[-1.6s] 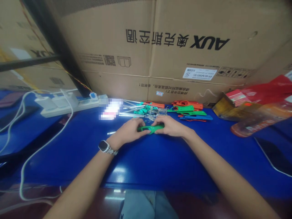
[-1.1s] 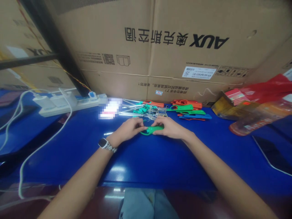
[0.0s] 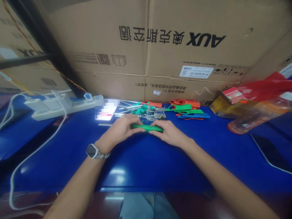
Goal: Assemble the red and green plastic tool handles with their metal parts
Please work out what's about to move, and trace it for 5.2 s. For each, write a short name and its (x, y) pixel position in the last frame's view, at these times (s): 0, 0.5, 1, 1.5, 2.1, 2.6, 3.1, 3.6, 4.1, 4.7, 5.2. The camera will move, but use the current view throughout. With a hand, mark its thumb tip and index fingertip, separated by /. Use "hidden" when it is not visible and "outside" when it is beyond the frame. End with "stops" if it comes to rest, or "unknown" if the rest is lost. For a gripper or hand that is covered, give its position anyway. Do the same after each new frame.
green plastic handle with metal tube: (141, 127) (141, 125) (140, 116) (141, 120) (154, 119) (153, 118) (141, 118) (141, 115) (145, 114) stops
left hand: (146, 131)/(142, 129) (145, 129)/(144, 126) (127, 106)/(126, 107) (142, 102)/(146, 111) (161, 122)/(161, 124) (159, 121)/(156, 125) (138, 99)/(142, 110) (138, 100)/(142, 109) (148, 106)/(148, 109) (147, 109)/(146, 105) (145, 104)/(150, 108)
right hand: (150, 132)/(150, 131) (148, 132)/(152, 132) (146, 127)/(151, 129) (137, 131)/(136, 133) (160, 111)/(160, 113) (159, 111)/(159, 115) (145, 125)/(145, 129) (146, 126)/(147, 127) (147, 122)/(145, 121) (148, 123)/(148, 120) (148, 123)/(146, 126)

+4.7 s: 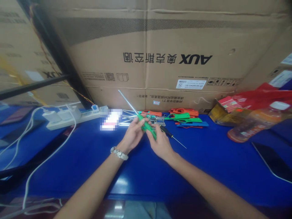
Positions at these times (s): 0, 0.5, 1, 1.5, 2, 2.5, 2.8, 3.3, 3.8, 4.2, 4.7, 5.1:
green plastic handle with metal tube: (143, 122) (145, 122) (143, 123) (142, 124) (141, 125) (139, 124) (140, 122) (142, 125) (147, 125) (150, 129) stops
left hand: (146, 119)/(145, 115) (145, 115)/(150, 117) (142, 115)/(145, 118) (144, 116)/(144, 118) (139, 113)/(141, 118) (137, 111)/(139, 119) (134, 110)/(142, 118) (142, 114)/(146, 117) (155, 126)/(154, 130) (156, 132)/(158, 130) (154, 135)/(149, 136) (154, 134)/(155, 133)
right hand: (148, 131)/(148, 128) (148, 132)/(146, 135) (146, 132)/(146, 138) (146, 130)/(146, 138) (148, 129)/(146, 137) (143, 133)/(140, 137) (144, 133)/(141, 136) (145, 134)/(143, 140) (153, 128)/(155, 132) (153, 124)/(153, 126) (156, 123)/(157, 124) (156, 122)/(157, 122)

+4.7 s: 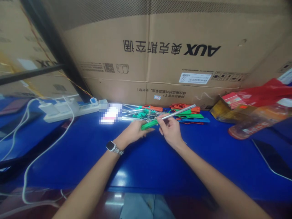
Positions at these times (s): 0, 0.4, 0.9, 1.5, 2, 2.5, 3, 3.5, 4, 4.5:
green plastic handle with metal tube: (151, 124) (151, 124) (151, 123) (147, 120) (146, 120) (147, 118) (142, 119) (141, 119) (142, 119) (139, 119)
left hand: (155, 130)/(150, 131) (155, 129)/(155, 128) (161, 125)/(159, 130) (147, 117)/(149, 115) (145, 121)/(145, 117) (148, 116)/(148, 113) (143, 109)/(142, 114) (144, 112)/(144, 115) (143, 110)/(146, 114) (135, 106)/(142, 112)
right hand: (157, 118)/(158, 119) (157, 117)/(158, 117) (150, 120)/(147, 122) (152, 125)/(148, 121) (151, 126)/(147, 120) (150, 124)/(147, 122) (148, 126)/(148, 129) (148, 126)/(146, 125) (148, 126)/(146, 131) (145, 129)/(145, 133)

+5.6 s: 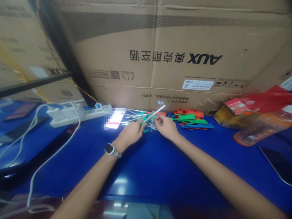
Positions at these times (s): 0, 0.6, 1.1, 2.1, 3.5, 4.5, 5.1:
green plastic handle with metal tube: (141, 125) (138, 126) (136, 130) (138, 131) (140, 131) (147, 131) (148, 132)
left hand: (145, 124)/(142, 128) (142, 126)/(139, 128) (142, 128)/(138, 130) (144, 133)/(139, 134) (147, 132)/(143, 134) (150, 133)/(149, 130) (150, 134)/(148, 135)
right hand: (155, 122)/(155, 122) (149, 119)/(152, 120) (162, 121)/(161, 121) (162, 142)/(166, 139) (169, 123)/(169, 124) (152, 128)/(150, 128) (153, 130)/(155, 130)

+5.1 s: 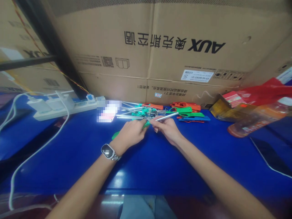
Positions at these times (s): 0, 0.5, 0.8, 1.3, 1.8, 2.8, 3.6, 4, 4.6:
green plastic handle with metal tube: (145, 124) (145, 125) (145, 126) (150, 120) (157, 119) (138, 136) (143, 135) (139, 132) (141, 131)
black and yellow screwdriver: (174, 130) (174, 130) (174, 130) (174, 130) (174, 130) (174, 130) (169, 121) (164, 108) (167, 123)
left hand: (146, 127)/(145, 127) (146, 127)/(147, 124) (148, 127)/(150, 115) (147, 127)/(143, 128) (155, 122)/(155, 134) (144, 120)/(139, 130) (154, 139)/(154, 132) (150, 139)/(149, 131) (142, 135)/(149, 130)
right hand: (150, 122)/(152, 122) (146, 124)/(149, 123) (144, 125)/(148, 123) (158, 114)/(159, 117) (155, 115)/(156, 126) (139, 140)/(140, 136) (163, 114)/(166, 116) (160, 105)/(166, 104) (162, 122)/(162, 117)

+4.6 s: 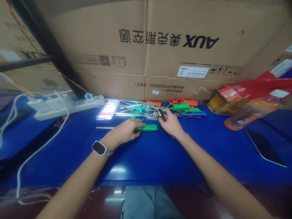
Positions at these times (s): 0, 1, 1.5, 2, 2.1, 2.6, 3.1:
black and yellow screwdriver: (164, 119) (176, 124) stops
left hand: (140, 131)/(147, 126) (144, 128)/(145, 126) (143, 130)/(144, 128) (140, 130)/(141, 129) (139, 130)/(140, 130) (142, 131)/(139, 129) (150, 131)/(148, 124)
right hand: (159, 118)/(160, 113) (147, 128)/(148, 127) (147, 129)/(147, 129) (147, 130)/(150, 130) (147, 131)/(150, 132) (145, 131)/(142, 130) (171, 124)/(179, 129)

